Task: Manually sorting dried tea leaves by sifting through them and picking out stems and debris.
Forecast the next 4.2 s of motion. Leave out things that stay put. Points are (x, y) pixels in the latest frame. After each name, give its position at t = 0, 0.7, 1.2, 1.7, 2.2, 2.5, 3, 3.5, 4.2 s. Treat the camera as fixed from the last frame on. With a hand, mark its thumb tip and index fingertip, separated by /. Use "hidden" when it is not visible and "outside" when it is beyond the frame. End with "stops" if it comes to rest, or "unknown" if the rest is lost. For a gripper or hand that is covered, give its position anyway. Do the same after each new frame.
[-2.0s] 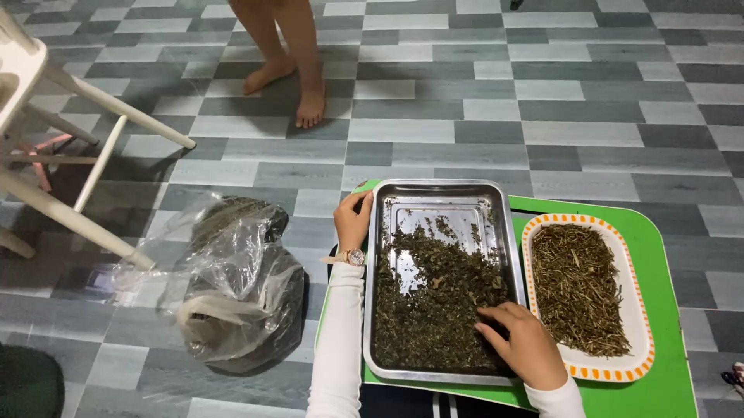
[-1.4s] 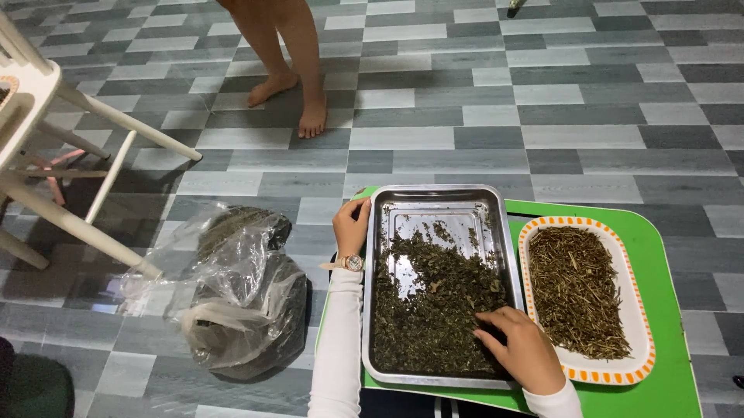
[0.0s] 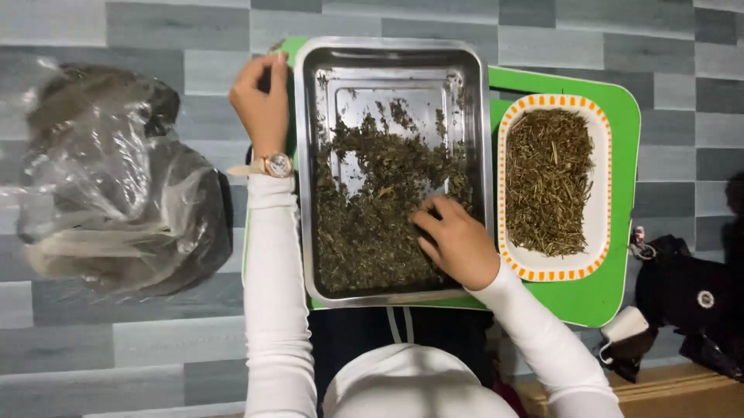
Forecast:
pile of dried tea leaves: (381, 209) (390, 230) (398, 244) (406, 249) (385, 213) (383, 232) (396, 205) (393, 208) (381, 213)
left hand: (283, 58)/(285, 63) (289, 108)/(290, 107) (290, 115)/(289, 115) (295, 118)/(296, 119) (280, 113)/(279, 117) (288, 112)/(287, 120) (280, 123)/(288, 137) (280, 132)/(292, 145) (269, 110)/(293, 117)
right hand: (421, 236)/(412, 220) (442, 241)/(432, 241) (440, 178)/(428, 163) (338, 219)/(351, 184) (372, 274)/(353, 239) (402, 222)/(389, 212) (348, 282)/(327, 264) (431, 244)/(415, 233) (427, 218)/(416, 204)

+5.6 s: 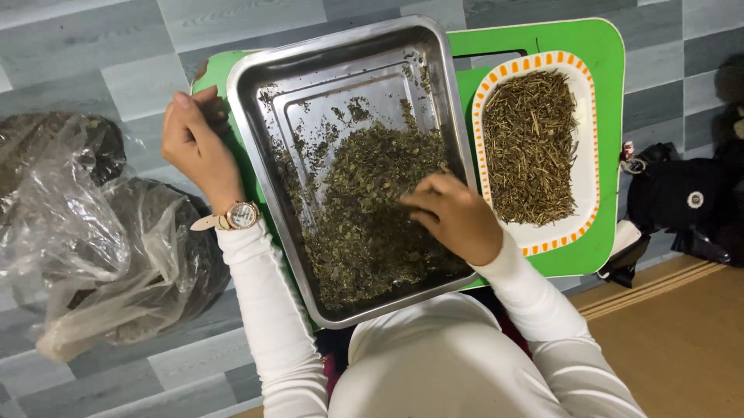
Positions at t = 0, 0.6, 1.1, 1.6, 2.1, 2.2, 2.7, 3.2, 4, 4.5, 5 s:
left hand: (179, 98)/(217, 91) (190, 91)/(219, 88) (192, 92)/(216, 90) (191, 88)/(214, 87) (191, 82)/(211, 82) (191, 80)/(213, 82) (190, 85)/(211, 85) (192, 84)/(214, 86) (187, 84)/(210, 83) (190, 92)/(214, 91) (188, 92)/(216, 93)
right hand: (414, 213)/(405, 203) (393, 211)/(379, 196) (393, 238)/(395, 240) (451, 202)/(453, 189) (513, 145)/(524, 130) (464, 164)/(458, 165) (435, 161)/(434, 166) (460, 165)/(456, 162) (436, 139)/(435, 137) (423, 156)/(431, 155) (442, 163)/(437, 158)

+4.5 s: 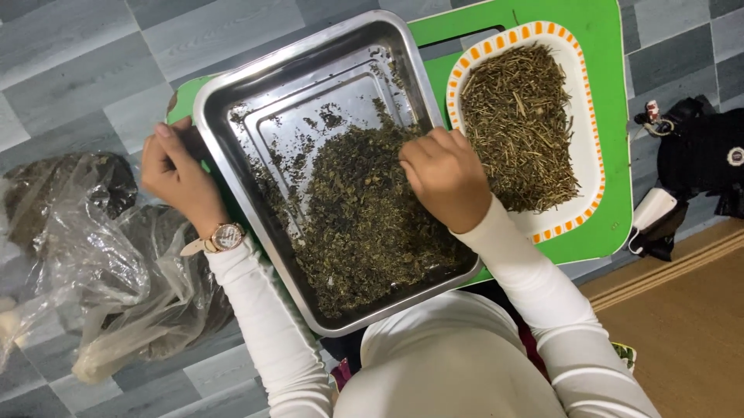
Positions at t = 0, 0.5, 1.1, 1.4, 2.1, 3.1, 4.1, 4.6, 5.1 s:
left hand: (159, 129)/(185, 122) (156, 130)/(187, 124) (155, 128)/(187, 122) (156, 124)/(186, 122) (157, 125)/(186, 121) (169, 123)/(198, 120) (208, 127)/(225, 129) (213, 127)/(233, 132) (223, 108)/(239, 114)
right hand: (399, 160)/(405, 159) (416, 167)/(410, 163) (421, 180)/(411, 173) (481, 164)/(483, 147) (393, 257)/(393, 252) (412, 224)/(431, 228) unknown

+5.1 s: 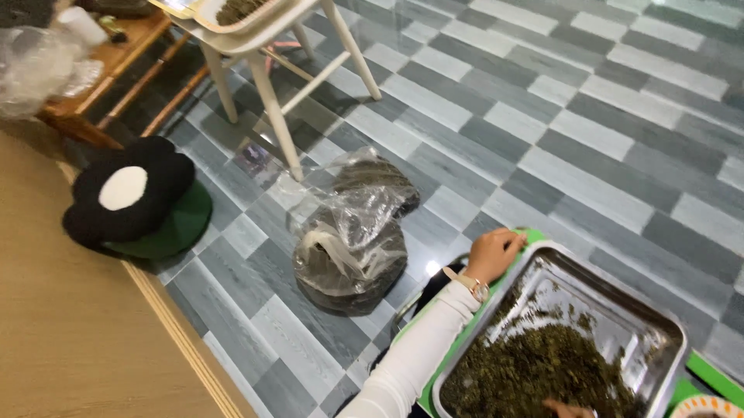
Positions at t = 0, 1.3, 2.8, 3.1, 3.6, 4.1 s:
pile of dried tea leaves: (537, 374) (545, 363) (552, 359) (549, 358) (552, 359) (555, 361)
left hand: (523, 238)/(520, 247) (536, 224)/(533, 234) (539, 227)/(534, 234) (540, 227)/(538, 233) (534, 228)/(520, 237) (534, 227)/(523, 237)

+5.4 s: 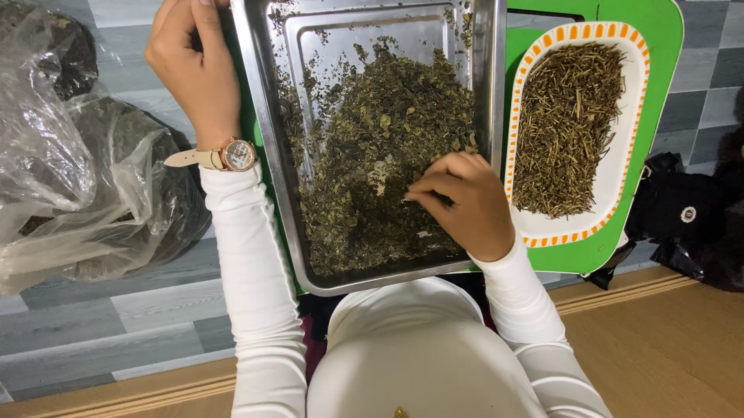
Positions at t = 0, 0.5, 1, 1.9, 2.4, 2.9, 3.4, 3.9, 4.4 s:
pile of dried tea leaves: (384, 165) (383, 163) (393, 165) (399, 134) (391, 171) (362, 169) (362, 169) (362, 169) (356, 166)
left hand: outside/(224, 9) outside/(225, 8) (209, 15)/(207, 33) (237, 16)/(247, 23) (226, 12)/(225, 17) outside/(200, 21) outside/(194, 15) outside/(198, 3) outside
right hand: (409, 195)/(412, 190) (371, 214)/(373, 209) (411, 211)/(404, 198) (439, 173)/(433, 167) (437, 231)/(443, 222) (430, 239)/(435, 240) (467, 203)/(476, 205) (525, 159)/(548, 130) (393, 154)/(390, 134)

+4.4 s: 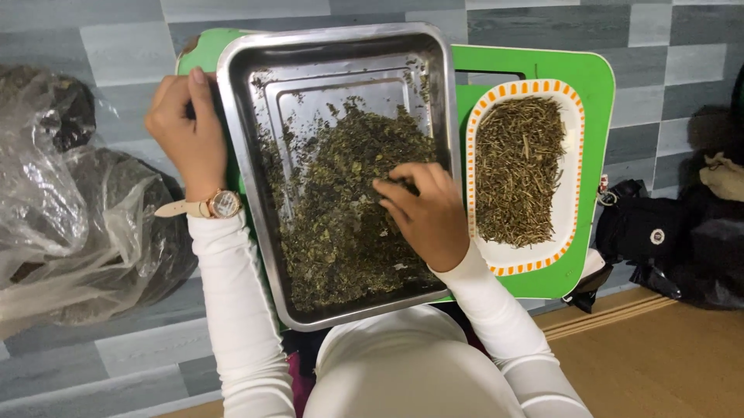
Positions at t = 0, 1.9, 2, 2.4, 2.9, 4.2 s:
pile of dried tea leaves: (355, 209) (404, 237) (404, 237) (410, 222) (386, 212) (377, 210)
right hand: (384, 200)/(380, 183) (491, 220)/(487, 205) (498, 231)/(493, 216) (472, 285)/(469, 279) (445, 299)/(450, 294) (425, 264)/(417, 238)

